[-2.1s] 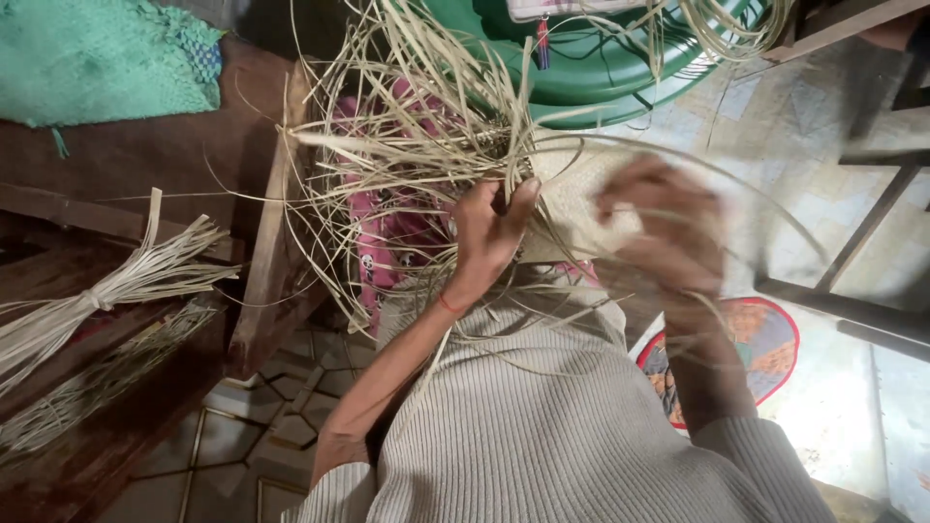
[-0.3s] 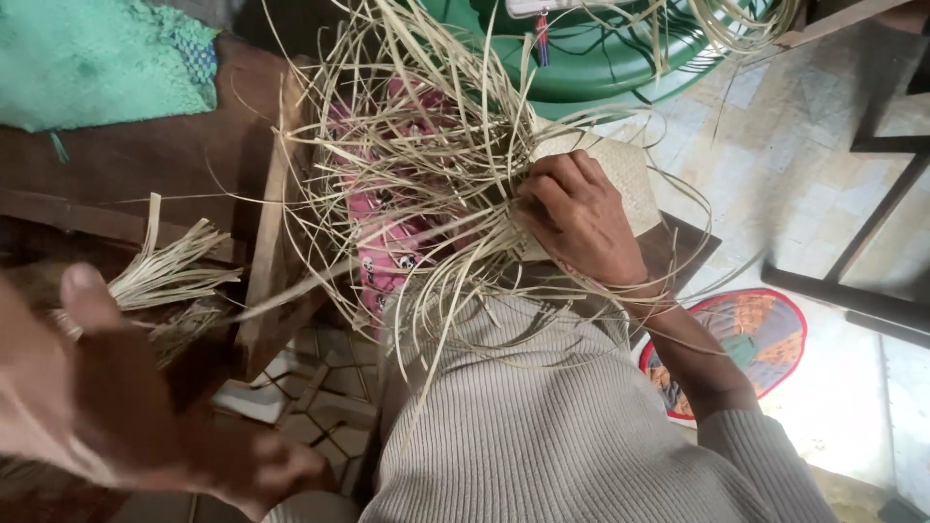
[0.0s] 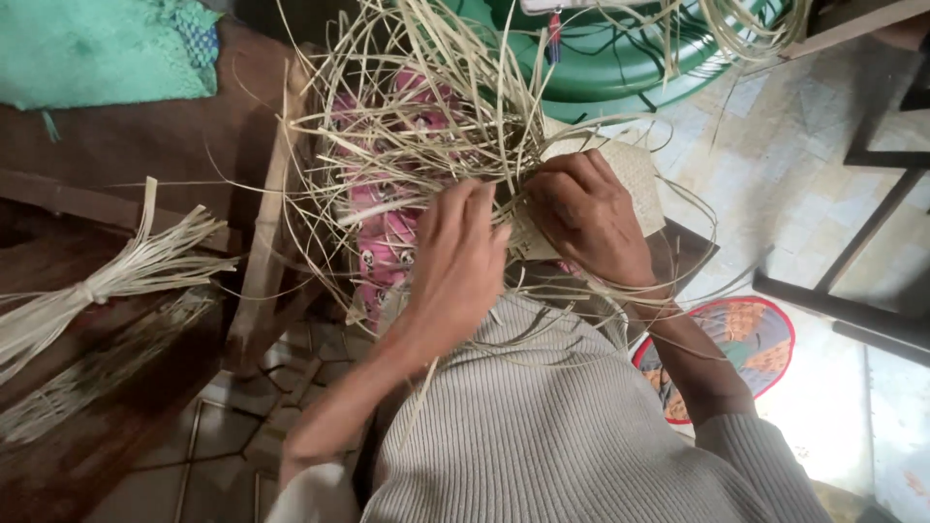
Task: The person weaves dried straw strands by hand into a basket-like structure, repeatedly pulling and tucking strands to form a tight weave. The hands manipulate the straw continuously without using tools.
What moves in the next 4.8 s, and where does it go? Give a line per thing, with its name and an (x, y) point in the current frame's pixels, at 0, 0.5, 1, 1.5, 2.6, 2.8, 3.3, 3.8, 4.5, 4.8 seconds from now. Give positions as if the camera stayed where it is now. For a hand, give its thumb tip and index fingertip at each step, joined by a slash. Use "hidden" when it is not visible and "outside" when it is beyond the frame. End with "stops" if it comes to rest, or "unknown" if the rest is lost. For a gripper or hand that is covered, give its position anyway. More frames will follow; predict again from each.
left hand: (493, 242)/(496, 216) (509, 221)/(523, 207) (538, 224)/(550, 205) (539, 227)/(540, 214) (525, 193)/(532, 194) (519, 192)/(527, 196) (518, 193)/(525, 199) (535, 192)/(536, 208) (535, 206)/(534, 196) (532, 214)/(537, 203)
right hand: (529, 204)/(523, 183) (527, 209)/(526, 191) (542, 187)/(543, 188) (571, 186)/(579, 190) (566, 162)/(581, 167) (562, 166)/(572, 167) (561, 159)/(570, 162) (611, 103)/(620, 129) (546, 177)/(545, 180) (546, 168)/(546, 175)

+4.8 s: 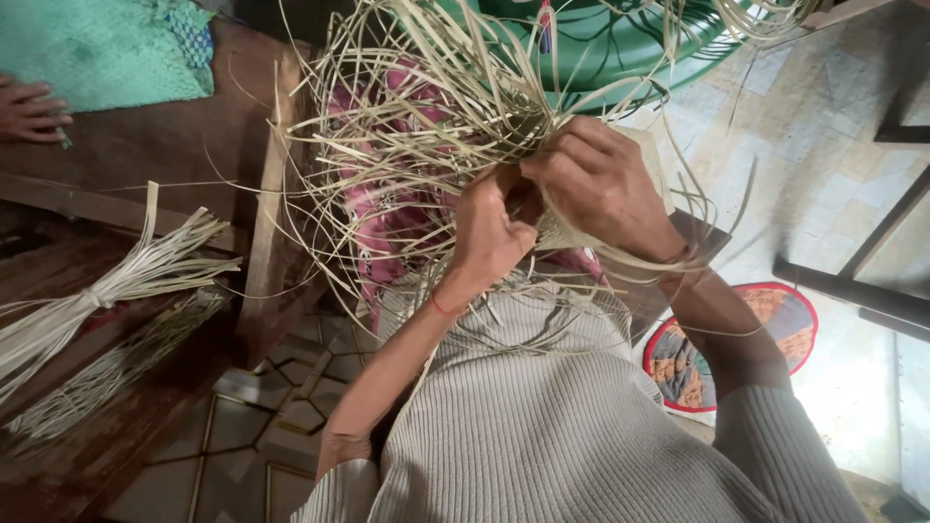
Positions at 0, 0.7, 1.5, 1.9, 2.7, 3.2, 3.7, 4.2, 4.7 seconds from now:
left hand: (526, 211)/(531, 200) (532, 195)/(532, 195) (544, 195)/(556, 195) (546, 188)/(560, 181) (549, 183)/(551, 203) (551, 187)/(550, 202) (556, 185)/(556, 198) (556, 187)/(554, 200) (552, 191)/(549, 205)
right hand: (534, 168)/(536, 174) (547, 177)/(545, 173) (560, 198)/(565, 202) (569, 214)/(566, 212) (599, 201)/(586, 182) (584, 201)/(577, 191) (588, 197)/(578, 185) (579, 204)/(578, 183) (576, 195)/(566, 195)

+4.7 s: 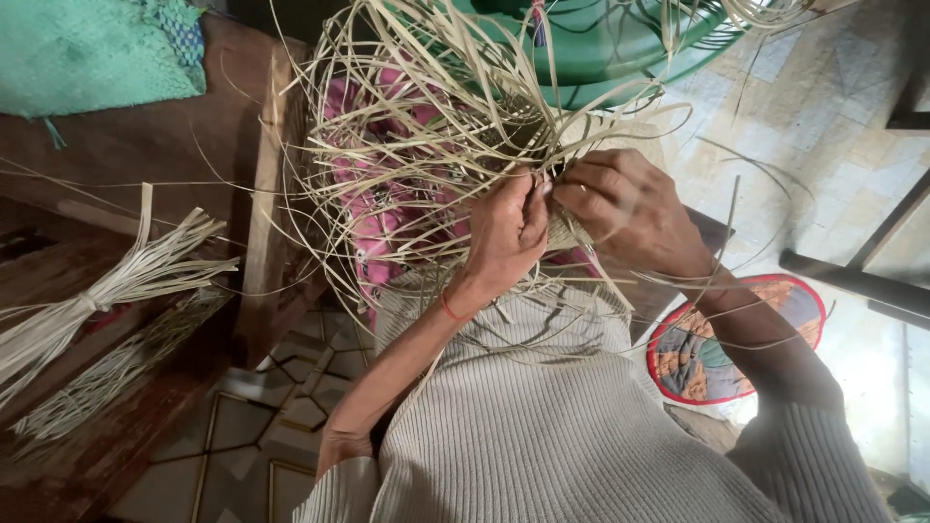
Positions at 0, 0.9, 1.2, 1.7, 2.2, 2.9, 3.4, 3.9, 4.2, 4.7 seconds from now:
left hand: (543, 192)/(541, 206) (536, 196)/(537, 207) (533, 186)/(530, 214) (532, 194)/(536, 210) (536, 181)/(541, 203) (539, 194)/(550, 193) (539, 216)/(546, 204) (538, 203)/(534, 228) (540, 204)/(540, 217) (548, 203)/(549, 216)
right hand: (566, 197)/(555, 198) (542, 186)/(535, 175) (546, 159)/(550, 153) (550, 191)/(560, 187) (571, 184)/(562, 165) (556, 198)/(550, 199) (559, 196)/(554, 188) (567, 200)/(563, 187) (561, 201)/(551, 181) (573, 190)/(573, 182)

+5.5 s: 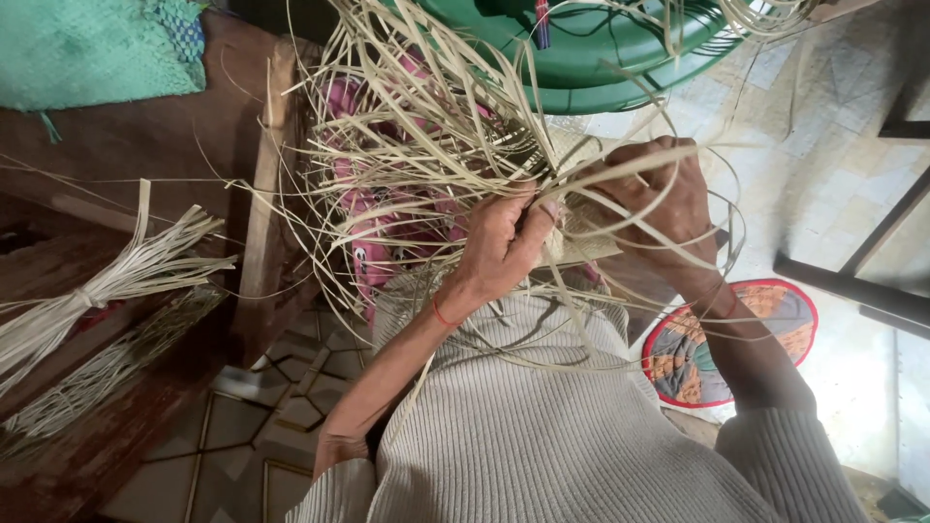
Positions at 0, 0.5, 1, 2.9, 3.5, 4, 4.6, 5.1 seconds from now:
left hand: (549, 208)/(545, 232) (549, 208)/(546, 240) (555, 208)/(555, 232) (545, 198)/(541, 212) (535, 186)/(536, 196) (540, 190)/(529, 178) (538, 202)/(537, 198) (545, 218)/(554, 213)
right hand: (591, 194)/(587, 183) (604, 198)/(598, 189) (583, 180)/(591, 168) (600, 187)/(605, 175) (546, 198)/(542, 176) (682, 242)/(673, 241) (632, 151)/(637, 145) (638, 135)/(639, 148)

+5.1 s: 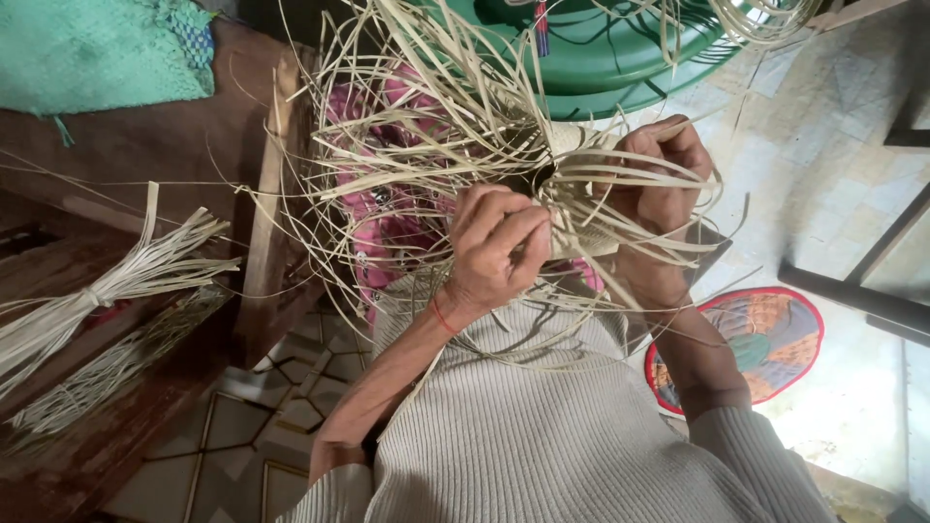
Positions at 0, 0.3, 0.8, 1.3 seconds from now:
left hand: (542, 221)/(551, 217) (526, 203)/(530, 193) (395, 205)/(381, 199) (565, 181)/(541, 198)
right hand: (634, 140)/(635, 153) (591, 175)/(595, 173) (551, 207)/(544, 188) (559, 223)/(552, 219)

